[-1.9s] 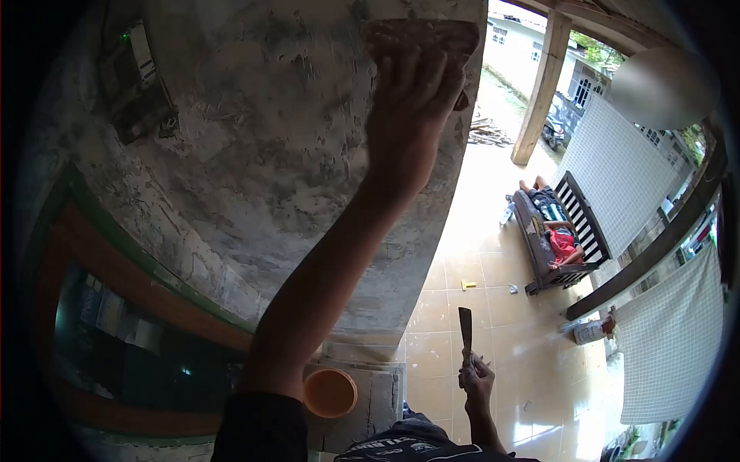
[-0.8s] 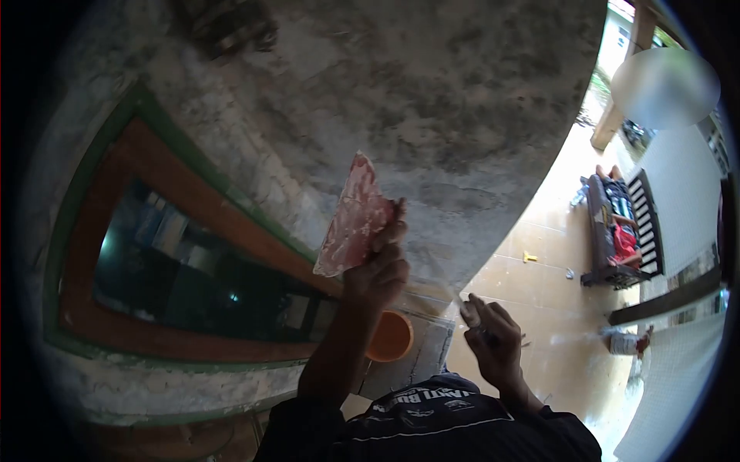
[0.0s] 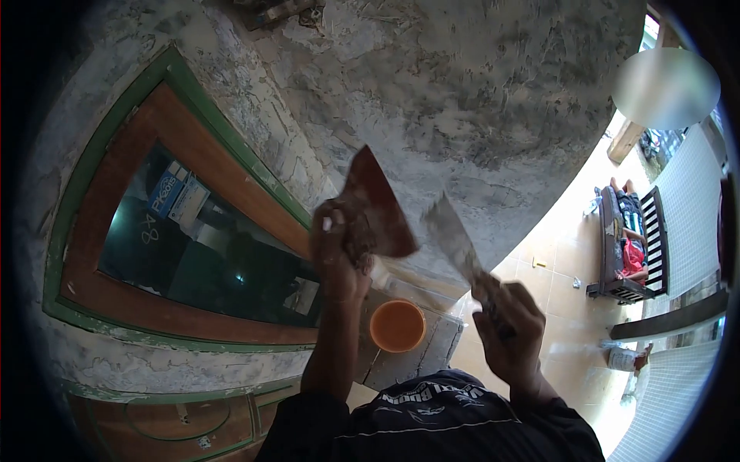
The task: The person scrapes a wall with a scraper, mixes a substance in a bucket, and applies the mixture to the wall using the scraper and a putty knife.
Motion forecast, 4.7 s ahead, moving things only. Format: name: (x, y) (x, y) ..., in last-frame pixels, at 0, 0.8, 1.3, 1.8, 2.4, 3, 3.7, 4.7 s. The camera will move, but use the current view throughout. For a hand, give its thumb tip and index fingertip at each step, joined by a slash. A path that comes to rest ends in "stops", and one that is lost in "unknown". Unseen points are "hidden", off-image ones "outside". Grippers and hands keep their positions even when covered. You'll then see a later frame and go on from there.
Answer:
red plastic scraper: (375, 214) (431, 189) (452, 64) (357, 5) (462, 76) (488, 9) (502, 201) (549, 14)
metal putty knife: (465, 256) (544, 270) (537, 287) (535, 286) (530, 282) (550, 285) (563, 297) (571, 296)
left hand: (338, 218)/(345, 202) (414, 203)/(411, 197) (436, 74)/(433, 68) (350, 48)/(342, 32) (458, 110)/(464, 84) (497, 74)/(507, 42) (496, 228)/(502, 215) (554, 76)/(567, 53)
right hand: (479, 313)/(482, 282) (535, 311)/(548, 284) (531, 326)/(542, 302) (529, 324)/(540, 300) (526, 321)/(537, 298) (540, 320)/(553, 299) (548, 331)/(561, 312) (558, 328)/(572, 309)

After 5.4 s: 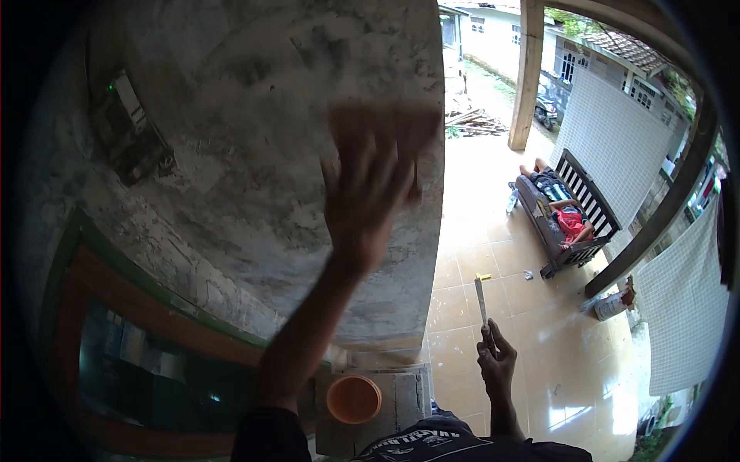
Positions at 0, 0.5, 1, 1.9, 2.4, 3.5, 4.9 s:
red plastic scraper: (387, 136) (333, 266) (218, 339) (291, 443) (305, 460) hidden (344, 439)
metal putty knife: (483, 312) (474, 309) (315, 337) (349, 394) (349, 401) (370, 393) (190, 394)
orange bucket: (354, 400) (354, 400) (354, 400) (354, 400) (354, 400) (357, 397) (208, 388)
left hand: (399, 193)/(404, 168) (336, 286)/(336, 268) (203, 360)/(204, 342) (279, 455)/(280, 451) outside (336, 401)/(338, 407) (184, 404)/(187, 400)
right hand: (482, 348)/(489, 324) (472, 344)/(482, 319) (342, 371)/(334, 343) (362, 402)/(360, 398) (359, 405)/(359, 403) (376, 392)/(383, 387) (230, 414)/(206, 401)

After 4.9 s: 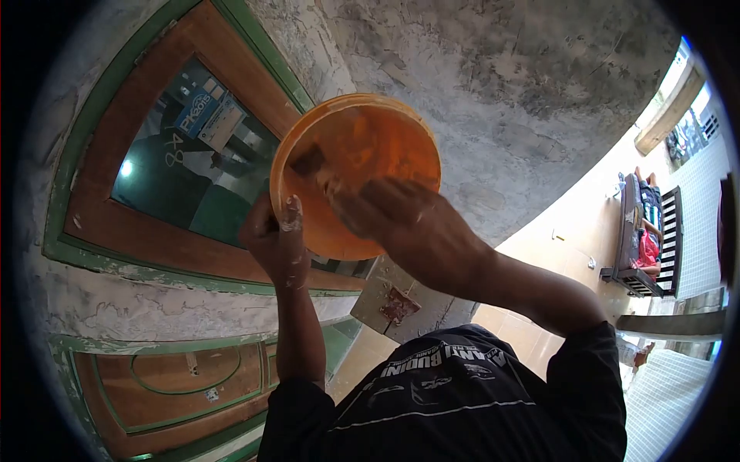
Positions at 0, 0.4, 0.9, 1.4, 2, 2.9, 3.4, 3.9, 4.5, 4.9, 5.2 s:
metal putty knife: (324, 177) (322, 151) (315, 206) (331, 180) (339, 138) (334, 194) (329, 151) (274, 218) (334, 224) (329, 145) (307, 162)
orange bucket: (356, 177) (354, 177) (338, 177) (342, 188) (348, 193) (341, 185) (347, 196) (317, 214) (306, 219) (320, 199) (335, 205)
left hand: (286, 196)/(290, 194) (274, 187)/(283, 194) (261, 178)/(268, 192) (269, 185)/(273, 197) (279, 192)/(269, 228) (247, 194)/(257, 211) (258, 204)/(263, 227) (245, 225)/(249, 251) (235, 226)/(234, 269) (236, 215)/(240, 252) (248, 219)/(247, 257)
right hand: (370, 223)/(349, 191) (366, 217)/(353, 180) (357, 240)/(339, 215) (390, 216)/(370, 182) (401, 193)/(393, 158) (382, 220)/(367, 172) (384, 229)/(362, 185) (354, 251)/(323, 236) (394, 241)/(359, 201) (389, 217)/(367, 170) (384, 225)/(352, 178)

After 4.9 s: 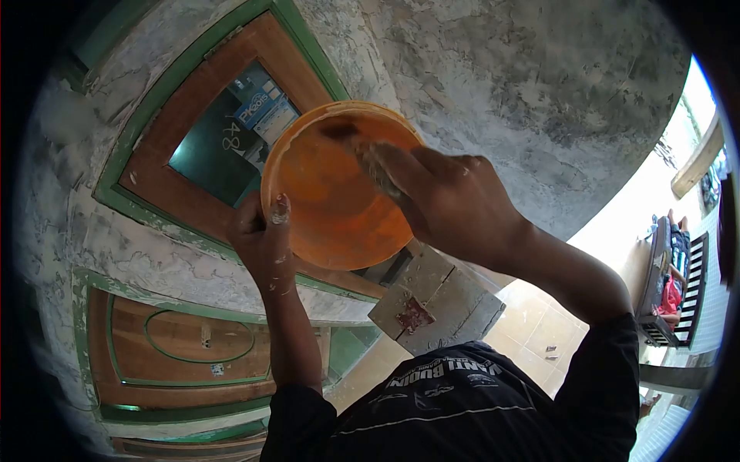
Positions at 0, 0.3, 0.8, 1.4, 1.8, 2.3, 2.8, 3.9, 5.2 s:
metal putty knife: (356, 146) (339, 156) (359, 198) (343, 214) (347, 218) (350, 210) (327, 198) (346, 212) (343, 188)
orange bucket: (345, 185) (354, 193) (343, 197) (329, 205) (337, 215) (333, 215) (345, 221) (358, 216) (359, 188)
left hand: (281, 189)/(278, 219) (289, 193)/(283, 224) (296, 209)/(289, 240) (289, 222)/(285, 250) (293, 232)/(291, 259) (285, 227)/(281, 260) (292, 223)/(286, 250) (309, 215)/(301, 242) (300, 186)/(289, 221)
right hand: (396, 206)/(381, 167) (392, 213)/(370, 171) (393, 222)/(391, 197) (388, 240)/(373, 214) (387, 246)/(368, 222) (387, 231)/(371, 208) (373, 234)/(357, 209) (388, 237)/(361, 212) (382, 216)/(362, 186)

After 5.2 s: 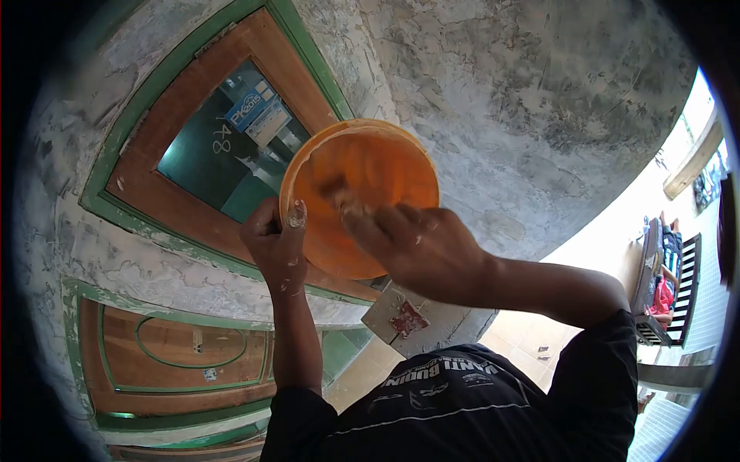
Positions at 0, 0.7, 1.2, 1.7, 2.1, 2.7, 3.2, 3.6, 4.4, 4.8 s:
metal putty knife: (343, 200) (329, 222) (347, 170) (335, 184) (324, 200) (312, 210) (315, 238) (362, 192) (313, 226) (321, 206)
orange bucket: (360, 199) (348, 199) (341, 195) (335, 206) (332, 206) (332, 212) (337, 219) (339, 209) (332, 224) (344, 222)
left hand: (297, 197)/(285, 233) (283, 198)/(277, 230) (276, 202)/(276, 229) (270, 212)/(267, 244) (266, 214)/(262, 249) (265, 217)/(264, 248) (270, 218)/(266, 251) (269, 213)/(264, 250) (264, 227)/(258, 265) (274, 226)/(269, 259)
right hand: (385, 230)/(365, 198) (370, 245)/(338, 226) (391, 218)/(375, 182) (378, 241)/(355, 204) (369, 242)/(334, 213) (367, 246)/(332, 223) (388, 258)/(344, 245) (409, 235)/(386, 201) (375, 273)/(338, 242) (384, 264)/(344, 237)

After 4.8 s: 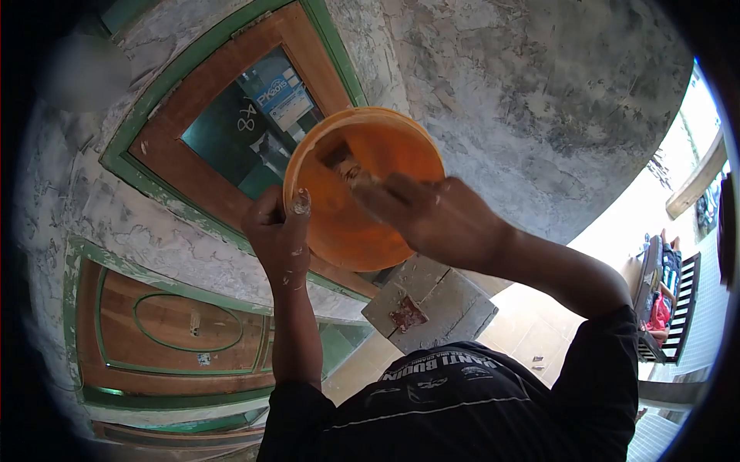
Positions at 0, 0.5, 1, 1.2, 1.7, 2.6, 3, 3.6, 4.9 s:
metal putty knife: (348, 169) (366, 210) (356, 213) (316, 249) (239, 293) (271, 247) (333, 242) (355, 246) (402, 230)
orange bucket: (364, 189) (367, 194) (352, 212) (325, 241) (259, 298) (282, 237) (320, 225) (343, 227) (396, 211)
left hand: (300, 187)/(291, 219) (309, 190)/(294, 226) (305, 231)/(298, 256) (290, 263)/(283, 282) (234, 318)/(240, 340) (245, 263)/(246, 290) (277, 240)/(271, 270) (302, 239)/(296, 260) (353, 215)/(343, 237)
right hand: (399, 227)/(367, 197) (416, 231)/(389, 208) (403, 247)/(374, 218) (363, 265)/(333, 243) (277, 303)/(251, 293) (315, 261)/(292, 243) (354, 251)/(332, 225) (370, 248)/(359, 230) (421, 246)/(416, 220)

